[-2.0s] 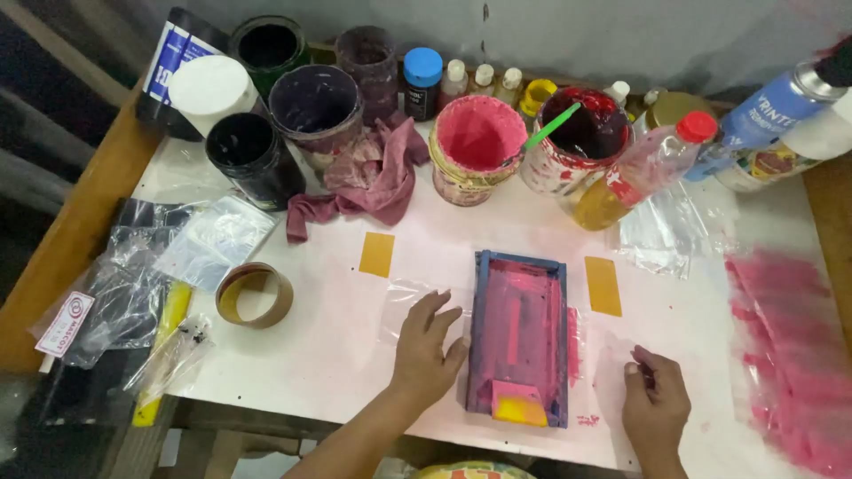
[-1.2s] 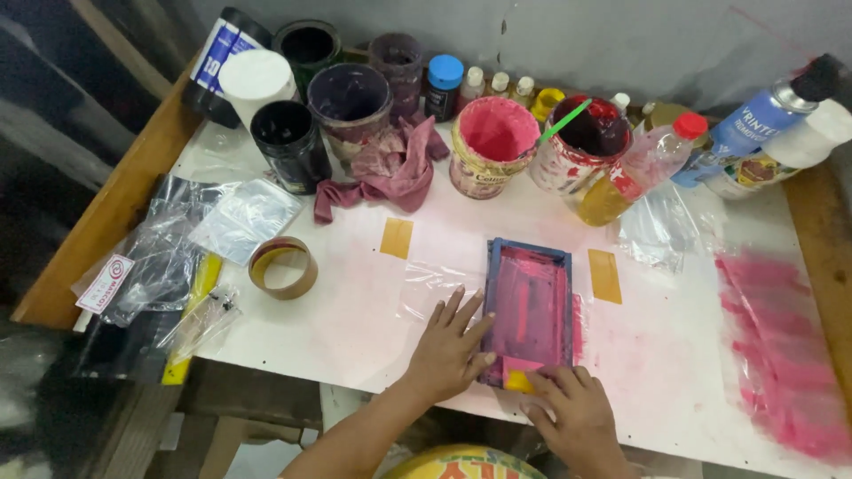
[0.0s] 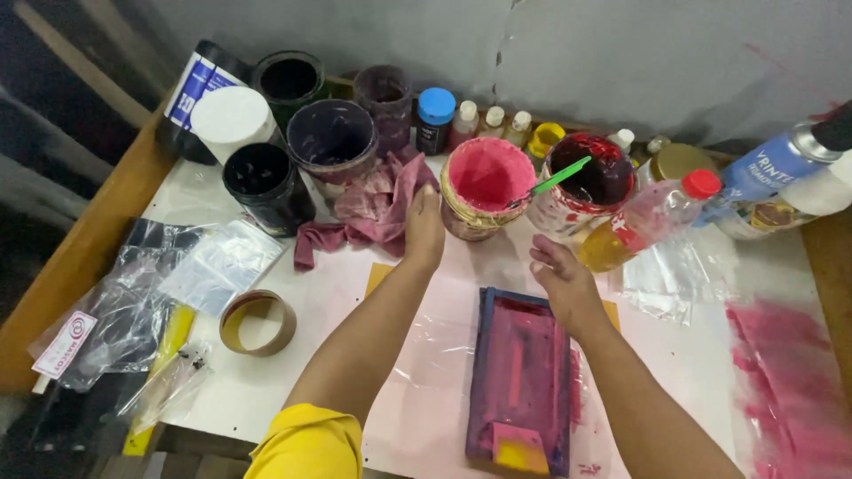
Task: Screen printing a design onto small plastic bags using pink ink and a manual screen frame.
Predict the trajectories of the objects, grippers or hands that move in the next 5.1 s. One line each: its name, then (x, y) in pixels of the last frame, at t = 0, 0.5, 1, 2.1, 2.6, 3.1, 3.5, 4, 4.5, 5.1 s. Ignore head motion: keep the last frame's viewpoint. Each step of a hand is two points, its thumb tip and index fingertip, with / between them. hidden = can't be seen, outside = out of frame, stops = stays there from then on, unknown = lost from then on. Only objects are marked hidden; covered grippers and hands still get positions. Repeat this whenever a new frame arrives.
pink ink tub with yellowish rim: (486, 186) (487, 187) (481, 245) (477, 331) (490, 343) (497, 347) (502, 355) (500, 349) (500, 350) (483, 326)
green-handled spatula: (537, 190) (535, 194) (534, 314) (517, 424) (531, 463) (544, 446) (564, 442) (564, 466) (574, 448) (599, 455)
left hand: (428, 189)/(431, 184) (434, 196)/(443, 189) (424, 219)/(430, 205) (402, 297)/(454, 282) (422, 294)/(458, 281) (427, 303)/(482, 294) (437, 302)/(483, 292) (434, 302)/(478, 291) (433, 299)/(481, 290) (416, 286)/(457, 273)
right hand: (537, 270)/(540, 243) (505, 240)/(510, 206) (498, 287)/(515, 258) (523, 390)/(535, 346) (537, 456)/(534, 440) (560, 441)/(548, 415) (578, 429)/(565, 408) (559, 440)/(546, 417) (566, 436)/(566, 412) (621, 456)/(611, 434)

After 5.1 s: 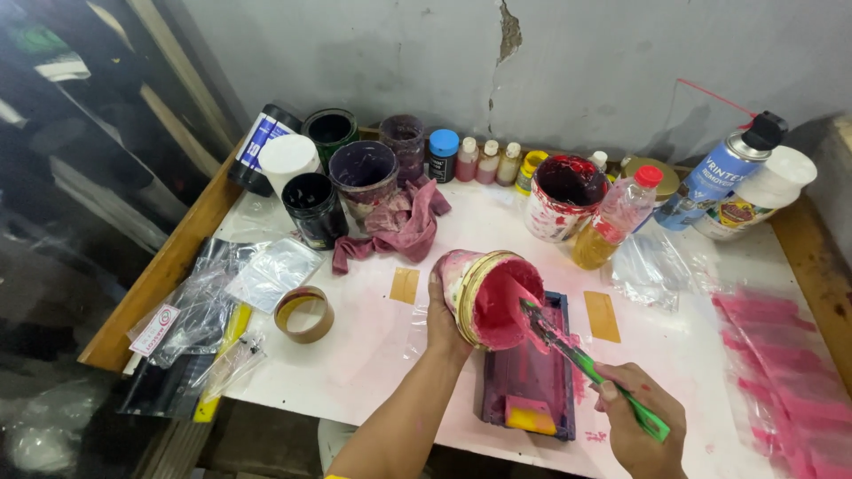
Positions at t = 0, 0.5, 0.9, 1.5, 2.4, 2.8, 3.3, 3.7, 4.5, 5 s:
pink ink tub with yellowish rim: (490, 298) (484, 291) (465, 283) (467, 287) stops
green-handled spatula: (576, 357) (591, 344) (632, 354) (586, 357) (572, 358) (573, 359) (572, 362) (571, 354) (574, 361) (575, 363)
left hand: (435, 268)/(467, 260) (428, 272)/(459, 261) (406, 270)/(438, 257) (412, 261)/(438, 255) (407, 272)/(438, 262) (410, 263)/(440, 256) stops
right hand: (607, 385)/(598, 369) (655, 375)/(642, 366) (691, 386)/(679, 378) (623, 381)/(611, 370) (588, 384)/(586, 367) (589, 386)/(584, 368) (589, 385)/(587, 370) (588, 377)/(584, 362) (591, 383)/(586, 369) (593, 385)/(588, 371)

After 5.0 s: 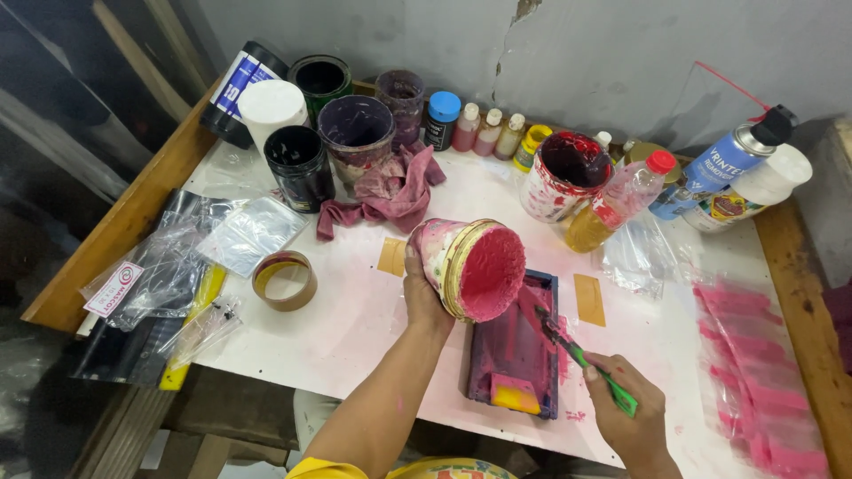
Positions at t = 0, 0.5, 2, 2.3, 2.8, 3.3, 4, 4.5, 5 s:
pink ink tub with yellowish rim: (469, 269) (468, 269) (482, 269) (492, 270) (509, 272) (488, 223) (478, 189) stops
green-handled spatula: (571, 349) (571, 347) (593, 340) (531, 305) (558, 328) (533, 246) (525, 188) (527, 179) (527, 179)
left hand: (413, 240)/(440, 233) (409, 243)/(439, 232) (423, 247)/(450, 241) (429, 245)/(464, 235) (444, 238)/(486, 231) (436, 223)/(440, 224) (436, 205)/(440, 212) (447, 290)/(438, 271) (463, 339)/(461, 313)
right hand: (587, 372)/(583, 357) (585, 369)/(582, 355) (648, 368)/(637, 360) (543, 355)/(562, 309) (527, 321)/(524, 301) (510, 279)/(512, 235) (502, 228)/(508, 203) (613, 347)/(619, 330) (602, 387)/(599, 373)

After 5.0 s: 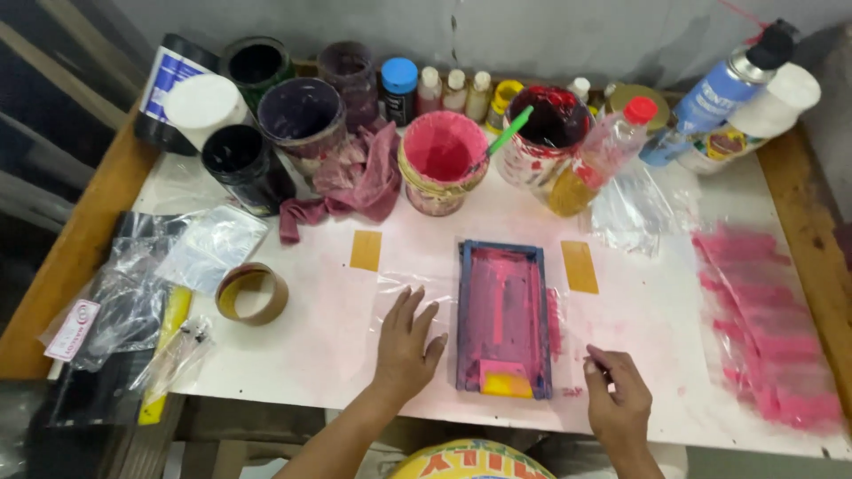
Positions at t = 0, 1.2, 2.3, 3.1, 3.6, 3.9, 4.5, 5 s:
small yellow squeegee: (506, 381) (502, 380) (502, 356) (515, 269) (505, 259) (500, 266) (510, 284) (501, 283)
left hand: (442, 333)/(435, 307) (479, 385)/(473, 332) (485, 391)/(467, 327) (485, 397)/(467, 323) stops
right hand: (592, 364)/(588, 350) (520, 405)/(513, 382) (507, 364)/(504, 353) (520, 276)/(518, 268) (520, 264)/(512, 260) (517, 271)/(512, 270) (519, 288)/(513, 278) (510, 284)/(506, 281)

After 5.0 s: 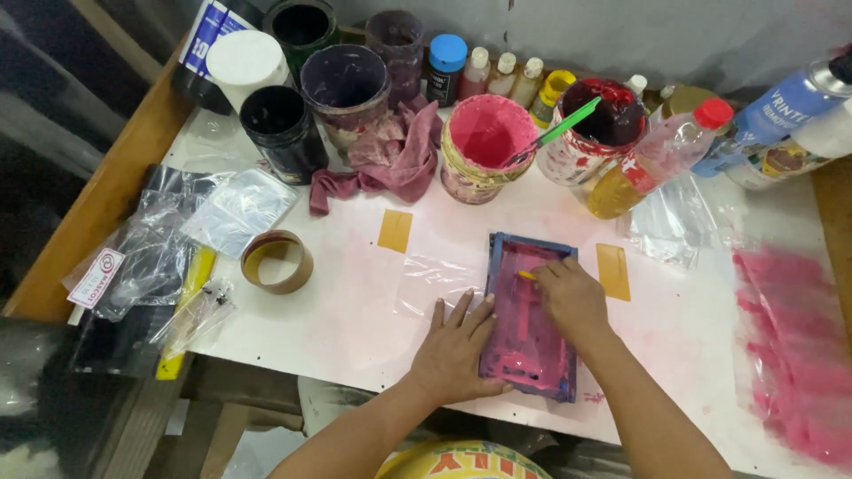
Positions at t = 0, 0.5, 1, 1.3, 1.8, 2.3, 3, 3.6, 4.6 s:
small yellow squeegee: (528, 278) (519, 342) (519, 362) (520, 367) (528, 352) (537, 273) (541, 266) (538, 259) (532, 264)
right hand: (540, 279)/(536, 276) (533, 350)/(529, 344) (532, 367)/(527, 359) (529, 376)/(527, 369) (535, 351)/(529, 352) (543, 281)/(545, 271) (550, 276)/(550, 264) (552, 264)/(547, 258) (541, 266)/(539, 267)

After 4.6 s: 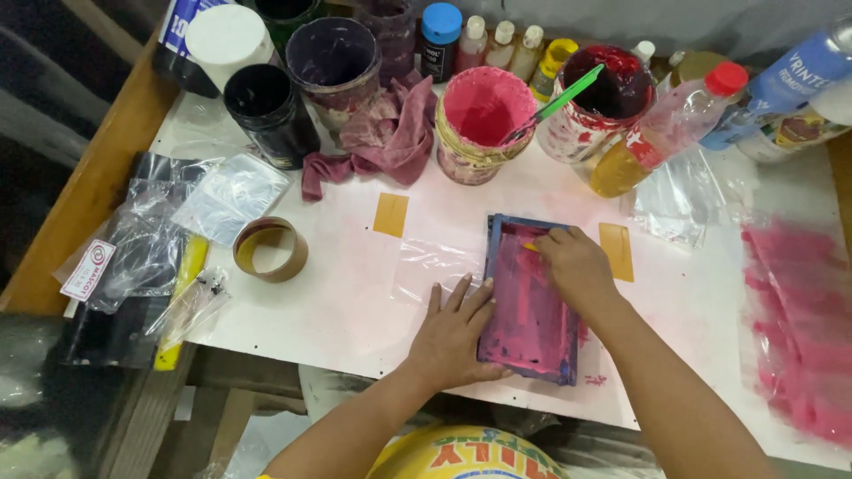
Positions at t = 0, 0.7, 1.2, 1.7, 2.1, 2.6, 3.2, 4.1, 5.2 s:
small yellow squeegee: (532, 247) (528, 244) (525, 244) (524, 253) (523, 287) (532, 301) (525, 276) (532, 244) (552, 270)
left hand: (507, 376)/(494, 304) (512, 370)/(494, 302) (513, 383)/(502, 299) (507, 381)/(494, 293) (505, 376)/(497, 292) stops
right hand: (542, 249)/(539, 250) (543, 249)/(542, 255) (545, 254)/(541, 255) (539, 257)/(531, 251) (543, 294)/(530, 286) (545, 306)/(538, 297) (538, 279)/(536, 275) (545, 254)/(543, 245) (557, 280)/(558, 283)

